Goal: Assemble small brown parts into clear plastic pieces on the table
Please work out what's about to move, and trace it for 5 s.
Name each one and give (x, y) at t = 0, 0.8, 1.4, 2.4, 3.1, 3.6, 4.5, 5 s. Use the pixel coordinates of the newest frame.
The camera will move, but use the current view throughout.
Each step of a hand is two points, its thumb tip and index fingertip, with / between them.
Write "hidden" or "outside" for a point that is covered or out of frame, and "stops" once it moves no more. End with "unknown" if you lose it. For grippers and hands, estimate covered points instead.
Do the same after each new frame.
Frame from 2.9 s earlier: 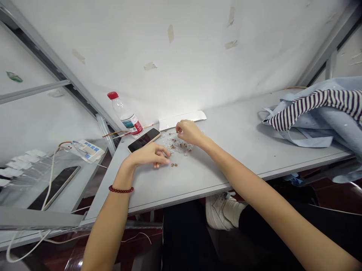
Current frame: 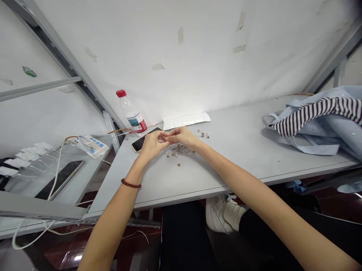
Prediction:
small brown part: (179, 164) (180, 169) (183, 165) (175, 141) (175, 137) hidden hidden hidden
small clear plastic piece: hidden hidden (166, 134) (177, 139) (175, 137) (177, 140) hidden hidden
left hand: (173, 141)/(169, 137) (180, 171)/(177, 170) (184, 165)/(179, 164) (179, 142)/(173, 142) (178, 137)/(172, 141) (164, 132)/(160, 138) (167, 141)/(165, 141) (173, 157)/(168, 160)

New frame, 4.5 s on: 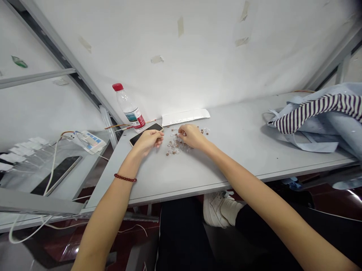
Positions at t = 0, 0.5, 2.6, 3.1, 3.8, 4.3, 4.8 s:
small brown part: (167, 154) (170, 156) (169, 134) hidden hidden hidden hidden
left hand: (166, 137)/(164, 137) (172, 154)/(166, 157) (170, 131)/(167, 135) (171, 144)/(159, 148) (175, 133)/(170, 143) (175, 129)/(167, 139) (175, 125)/(170, 139)
right hand: (181, 136)/(179, 137) (178, 140)/(174, 139) (178, 136)/(183, 141) (189, 134)/(185, 134) (176, 137)/(174, 143) (178, 134)/(181, 141) (174, 132)/(174, 139)

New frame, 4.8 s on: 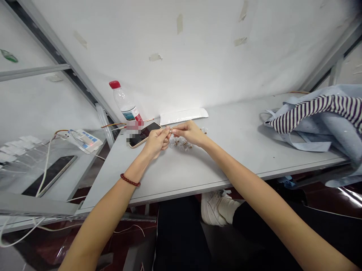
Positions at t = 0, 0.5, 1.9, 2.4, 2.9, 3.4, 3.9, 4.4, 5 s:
left hand: (174, 124)/(168, 138) (161, 129)/(160, 132) (164, 127)/(159, 130) (162, 132)/(163, 133) (165, 137)/(163, 138) (172, 130)/(167, 133) (159, 129)/(158, 130) (166, 134)/(167, 136) (175, 130)/(170, 141)
right hand: (173, 131)/(173, 138) (185, 128)/(187, 134) (173, 139)/(181, 143) (177, 138)/(174, 139) (176, 137)/(174, 139) (170, 133)/(175, 141) (173, 144)/(178, 148) (183, 145)/(181, 148) (172, 135)/(172, 139)

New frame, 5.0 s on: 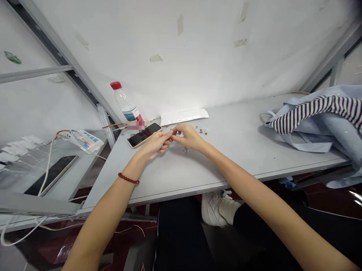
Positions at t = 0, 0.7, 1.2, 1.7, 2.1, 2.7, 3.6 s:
left hand: (175, 130)/(170, 140) (154, 129)/(154, 130) (172, 141)/(159, 145) (172, 147)/(157, 147) (169, 141)/(165, 145) (171, 128)/(170, 132) (166, 133)/(169, 132)
right hand: (172, 135)/(172, 138) (175, 140)/(174, 143) (179, 136)/(175, 139) (179, 131)/(176, 134) (176, 134)/(174, 138) (168, 134)/(173, 143) (190, 224)/(203, 221)

